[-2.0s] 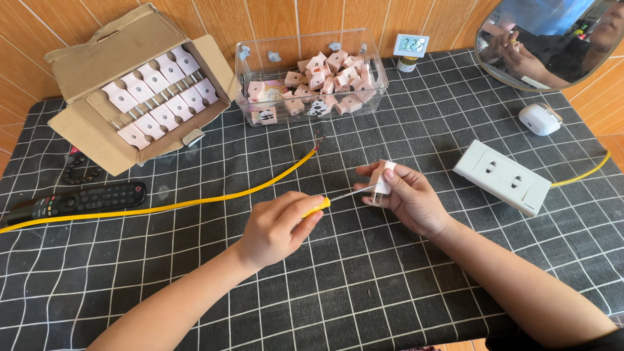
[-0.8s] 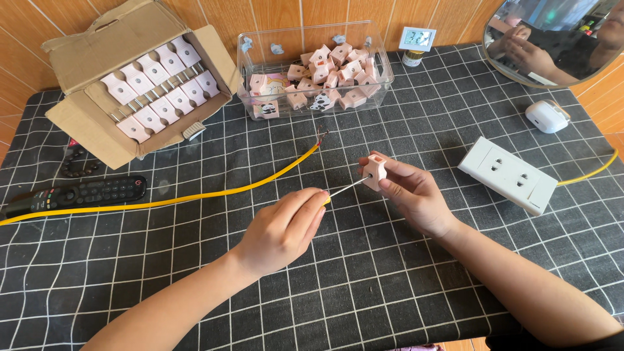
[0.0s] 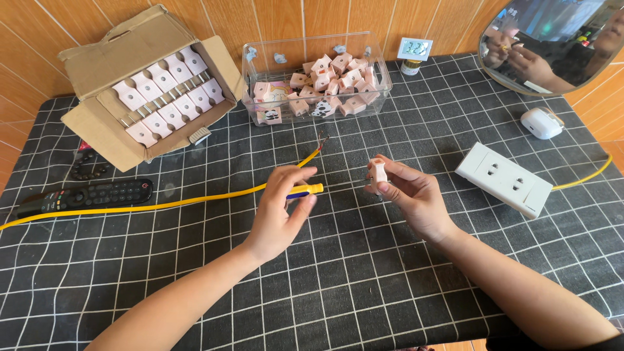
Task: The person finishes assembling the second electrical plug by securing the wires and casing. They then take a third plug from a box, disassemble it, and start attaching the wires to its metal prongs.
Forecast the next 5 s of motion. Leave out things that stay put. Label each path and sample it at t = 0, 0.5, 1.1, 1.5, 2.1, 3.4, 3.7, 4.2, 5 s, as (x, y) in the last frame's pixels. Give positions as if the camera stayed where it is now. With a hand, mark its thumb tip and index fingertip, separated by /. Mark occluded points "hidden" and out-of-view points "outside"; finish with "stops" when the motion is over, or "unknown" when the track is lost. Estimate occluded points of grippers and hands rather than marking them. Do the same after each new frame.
left hand: (312, 194)/(316, 172) (320, 204)/(324, 180) (304, 193)/(311, 182) (307, 194)/(313, 181) (311, 197)/(317, 180) (312, 196)/(315, 186) (313, 202)/(312, 183) (312, 199)/(316, 183) (316, 203)/(319, 189)

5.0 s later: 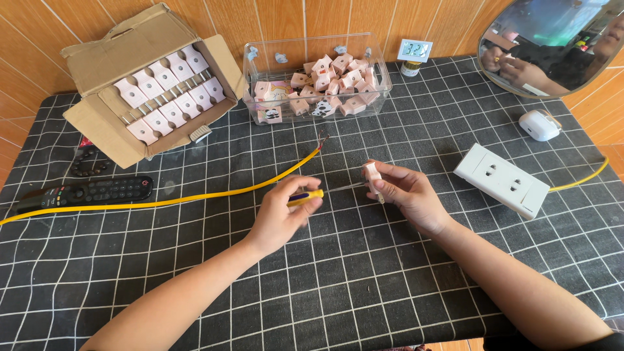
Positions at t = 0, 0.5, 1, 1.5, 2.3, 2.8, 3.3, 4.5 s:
yellow and blue screwdriver: (318, 194) (315, 193) (311, 183) (311, 182) (301, 175) (303, 176) (303, 176) (309, 179)
pink plug casing cover: (371, 178) (372, 175) (375, 172) (389, 153) (413, 154) (413, 154) hidden (394, 150)
pink plug casing base: (376, 175) (378, 174) (381, 171) (393, 155) (402, 149) stops
left hand: (318, 199)/(321, 186) (300, 183)/(311, 184) (307, 187)/(308, 179) (306, 187)/(308, 178) (298, 179)/(299, 169) (301, 182)/(302, 170) (300, 180)/(302, 170) (306, 183)/(309, 175)
right hand: (373, 182)/(370, 164) (372, 182)/(370, 161) (381, 174)/(380, 153) (391, 161)/(398, 131) (337, 254)/(318, 225) (318, 246)/(298, 200) (368, 173)/(377, 144) (371, 189)/(379, 147)

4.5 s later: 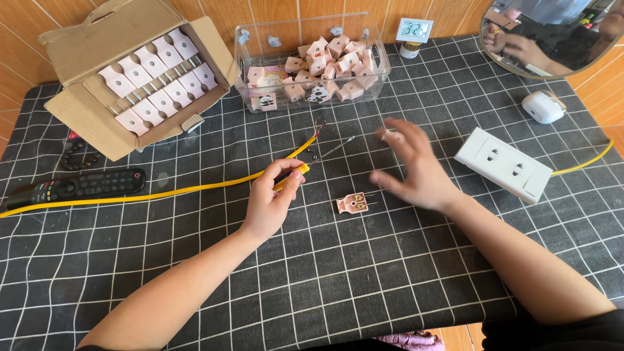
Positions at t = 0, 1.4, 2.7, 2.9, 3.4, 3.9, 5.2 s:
pink plug casing cover: (392, 136) (420, 117) stops
metal plug prong: (364, 196) (364, 196) (368, 165) (373, 167) (373, 173) (380, 171) (376, 161)
left hand: (300, 172)/(303, 164) (303, 172)/(306, 165) (304, 174)/(308, 167) (305, 176)/(308, 169) (306, 176)/(309, 169) stops
right hand: (368, 177)/(376, 133) (399, 149)/(406, 121) (379, 168)/(371, 163) (375, 169)/(372, 161) (367, 183)/(367, 174) (369, 181)/(377, 179) (372, 165)/(370, 161)

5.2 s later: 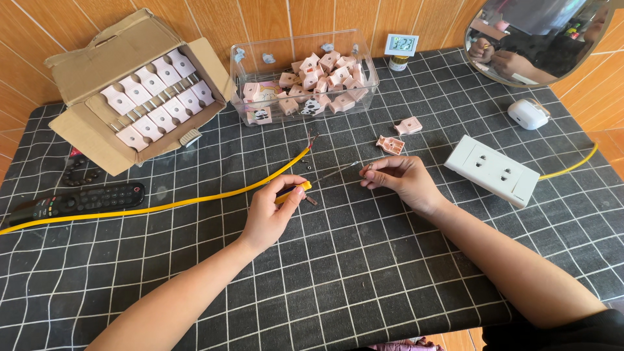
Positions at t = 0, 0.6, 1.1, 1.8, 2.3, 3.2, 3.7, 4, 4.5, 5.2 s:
yellow and blue screwdriver: (306, 185) (308, 189) (311, 195) stops
left hand: (302, 189)/(306, 184) (306, 194)/(309, 187) (310, 200)/(310, 193) (308, 199)/(309, 192) (309, 200)/(310, 193) (311, 203)/(312, 194) (308, 201)/(311, 193) (307, 200)/(311, 195) (308, 202)/(313, 194) (298, 195)/(305, 196)

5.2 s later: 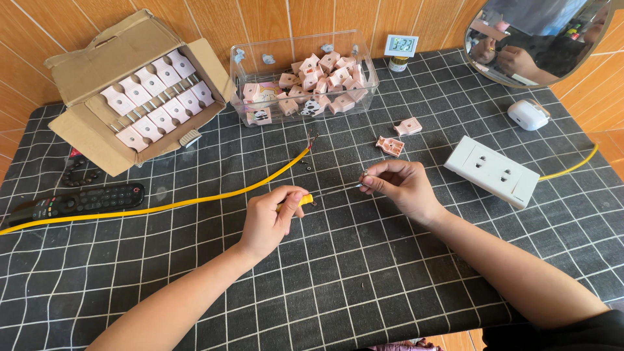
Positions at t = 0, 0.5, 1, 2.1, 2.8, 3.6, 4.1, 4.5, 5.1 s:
yellow and blue screwdriver: (308, 198) (309, 198) (309, 197) (307, 230) (310, 261) (302, 185) (306, 191) (310, 195) (310, 197)
metal plug prong: hidden hidden hidden (313, 206) (339, 234) (342, 208) (341, 204) (351, 195) (357, 184)
left hand: (298, 195)/(305, 196) (311, 202)/(309, 183) (311, 201)/(311, 191) (298, 214)/(310, 206) (334, 233)/(340, 229) (308, 195)/(310, 185) (306, 193)/(312, 188) (311, 199)/(317, 188) (310, 203)/(312, 185)
right hand: (362, 180)/(362, 177) (363, 178)/(363, 175) (363, 176)/(362, 174) (365, 183)/(363, 178) (340, 236)/(339, 233) (345, 212)/(344, 208) (346, 209)/(337, 199) (352, 200)/(342, 189) (358, 186)/(352, 177)

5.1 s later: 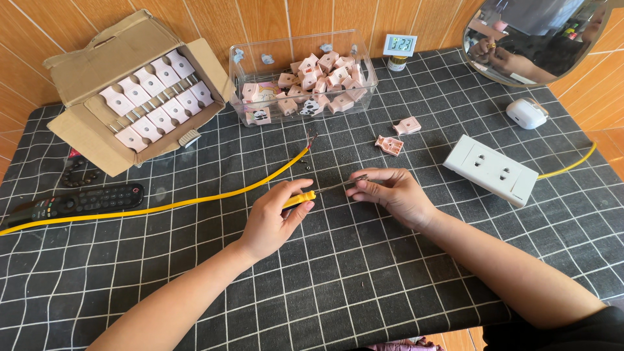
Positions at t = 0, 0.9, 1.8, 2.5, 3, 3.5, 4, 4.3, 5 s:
left hand: (310, 201)/(312, 183) (302, 193)/(309, 187) (301, 195)/(308, 191) (298, 191)/(308, 196) (310, 198)/(312, 188) (308, 197)/(313, 188) (305, 191)/(308, 186) (298, 188)/(303, 190) (303, 194)/(306, 196)
right hand: (358, 184)/(352, 175) (368, 174)/(360, 167) (364, 176)/(361, 170) (364, 176)/(361, 170) (364, 178)/(361, 172) (364, 176)/(362, 171) (362, 178)/(360, 171) (364, 175)/(361, 170) (360, 180)/(355, 175)

